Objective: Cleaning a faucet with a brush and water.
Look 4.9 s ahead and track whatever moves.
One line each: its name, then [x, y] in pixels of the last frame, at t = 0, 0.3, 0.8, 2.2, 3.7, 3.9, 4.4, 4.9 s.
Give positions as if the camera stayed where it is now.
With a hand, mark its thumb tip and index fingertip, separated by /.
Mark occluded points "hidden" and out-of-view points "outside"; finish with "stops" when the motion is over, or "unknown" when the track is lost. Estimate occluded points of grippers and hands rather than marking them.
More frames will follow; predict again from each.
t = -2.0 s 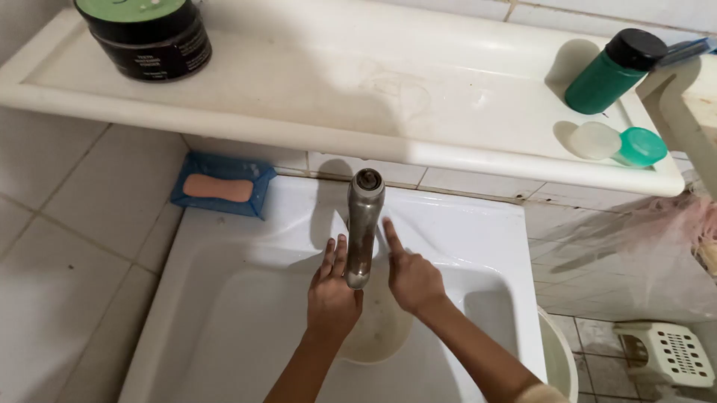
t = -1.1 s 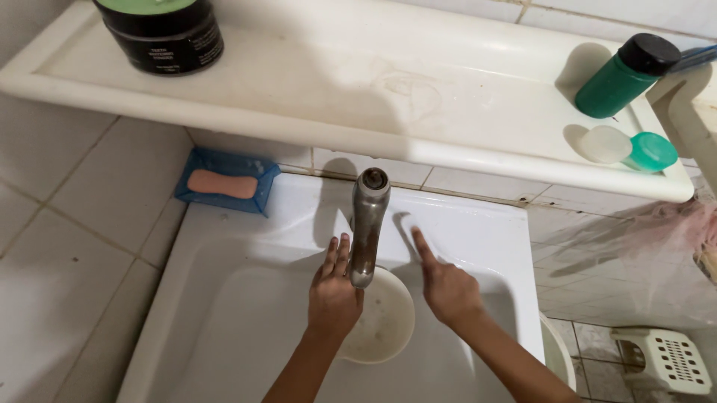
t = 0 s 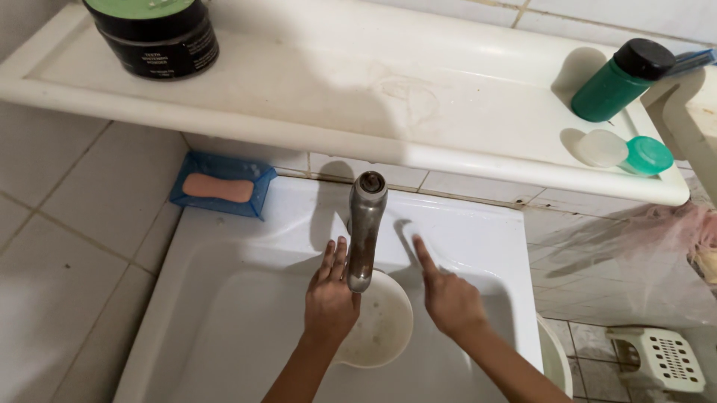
white scrub brush: [419, 249] [400, 242] [414, 291] [386, 372] [498, 311] [496, 301] [505, 292] [483, 300]
cream plastic water dipper: [374, 325] [374, 325] [374, 325] [391, 352] [353, 329] [345, 323] [343, 318] [339, 314]
left hand: [353, 286]/[354, 254] [351, 288]/[351, 250] [330, 322]/[307, 301] [359, 374]/[344, 331] [318, 346]/[312, 337] [309, 337]/[304, 325] [332, 329]/[306, 299] [378, 347]/[354, 318]
right hand: [427, 275]/[422, 234] [408, 270]/[401, 227] [426, 318]/[422, 279] [408, 381]/[401, 369] [526, 319]/[526, 310] [519, 303]/[522, 298] [512, 279]/[524, 257] [492, 297]/[501, 286]

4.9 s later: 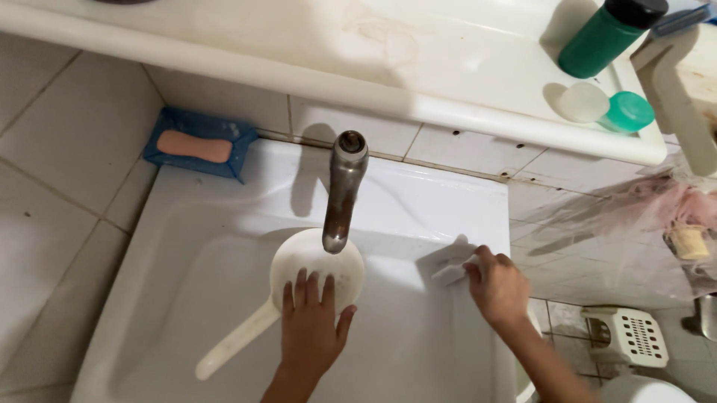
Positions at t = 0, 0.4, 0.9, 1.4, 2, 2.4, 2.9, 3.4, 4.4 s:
white scrub brush: [459, 269] [474, 262] [468, 264] [454, 269] [455, 277] [473, 276] [465, 270] [469, 341] [466, 352]
left hand: [351, 307]/[329, 279] [348, 306]/[327, 301] [349, 304]/[327, 310] [348, 305]/[326, 312] [348, 305]/[325, 311] [348, 305]/[325, 311] [349, 305]/[326, 295] [458, 331]/[434, 328] [475, 354]/[447, 328]
right hand: [468, 265]/[478, 256] [486, 259]/[500, 253] [484, 255]/[498, 245] [469, 255]/[476, 249] [465, 262]/[478, 251] [484, 250]/[495, 249] [479, 252]/[493, 245] [487, 358]/[490, 354] [515, 346]/[516, 329]

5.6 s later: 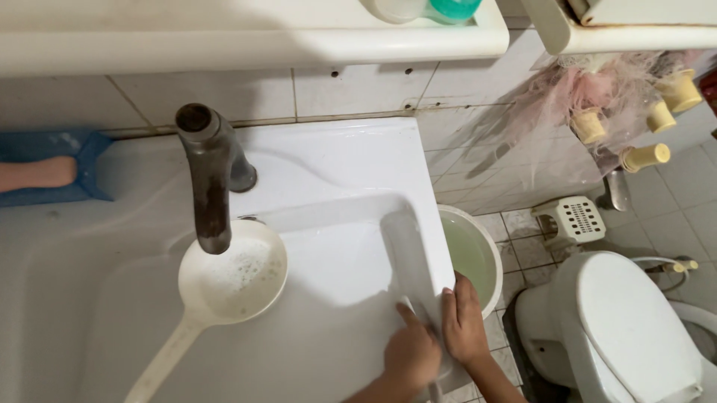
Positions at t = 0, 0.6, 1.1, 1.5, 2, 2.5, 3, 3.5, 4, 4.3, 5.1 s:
white scrub brush: [417, 322] [420, 327] [417, 320] [403, 300] [413, 324] [404, 300] [405, 290] [413, 300] [412, 306] [409, 283] [406, 287]
left hand: [429, 328]/[396, 306] [435, 338]/[399, 316] [427, 328]/[391, 303] [417, 307]/[384, 282] [425, 330]/[391, 303] [412, 300]/[381, 281] [412, 291]/[383, 271] [424, 302]/[394, 279] [423, 313]/[392, 289] [419, 287]/[389, 263] [416, 294]/[387, 268]

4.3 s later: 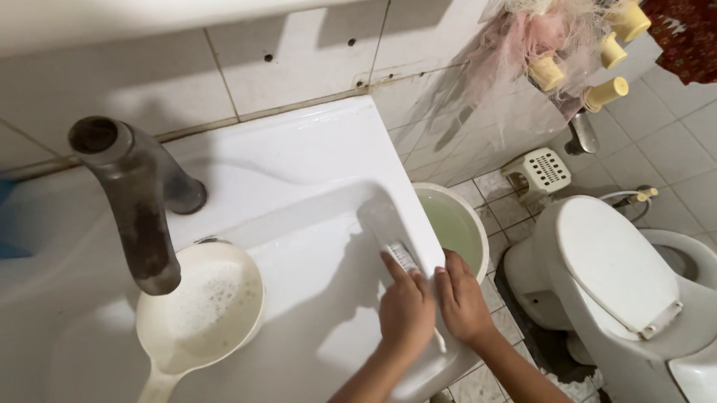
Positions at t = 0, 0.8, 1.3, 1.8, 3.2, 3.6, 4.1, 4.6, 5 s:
white scrub brush: [408, 271] [405, 276] [402, 274] [426, 299] [426, 306] [414, 306] [404, 284] [409, 284] [404, 262]
left hand: [419, 273]/[381, 255] [417, 281]/[381, 261] [404, 269]/[383, 259] [405, 259]/[400, 261] [414, 257]/[403, 257] [404, 260]/[392, 262] [392, 262]/[404, 262] [406, 280]/[400, 267] [408, 259]/[377, 241]

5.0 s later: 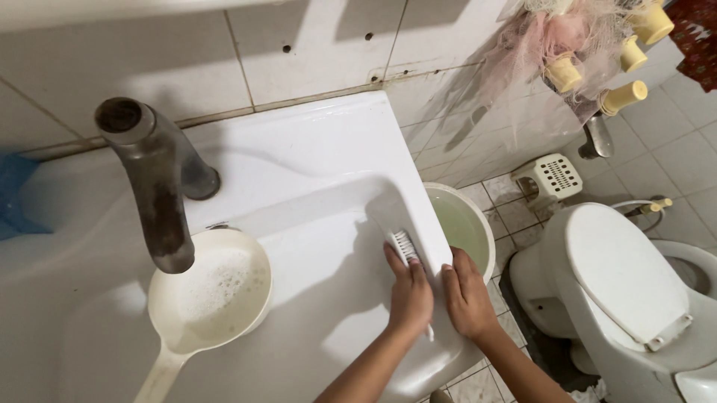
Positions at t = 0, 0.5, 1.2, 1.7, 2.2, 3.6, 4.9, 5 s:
white scrub brush: [409, 260] [414, 265] [417, 253] [418, 269] [421, 246] [408, 262] stops
left hand: [412, 257]/[383, 238] [422, 268]/[388, 244] [427, 257]/[387, 232] [426, 275]/[391, 251] [427, 255]/[395, 227] [413, 265]/[383, 252] [415, 265]/[385, 244] [420, 268]/[388, 245]

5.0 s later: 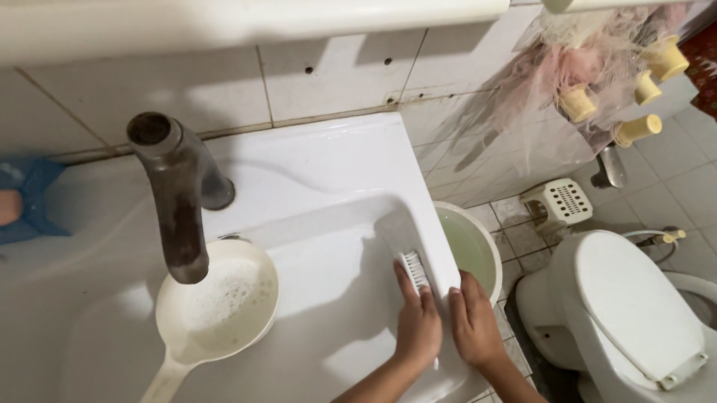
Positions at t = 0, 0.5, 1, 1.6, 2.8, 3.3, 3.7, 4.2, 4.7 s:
white scrub brush: [418, 281] [404, 274] [405, 294] [408, 290] [403, 270] [394, 266] [404, 283] [401, 266] [397, 268]
left hand: [424, 289]/[392, 262] [412, 277]/[383, 257] [414, 291]/[385, 271] [415, 292]/[387, 267] [411, 275]/[381, 252] [404, 267]/[374, 250] [411, 288]/[383, 262] [409, 272]/[379, 246] [407, 269]/[377, 250]

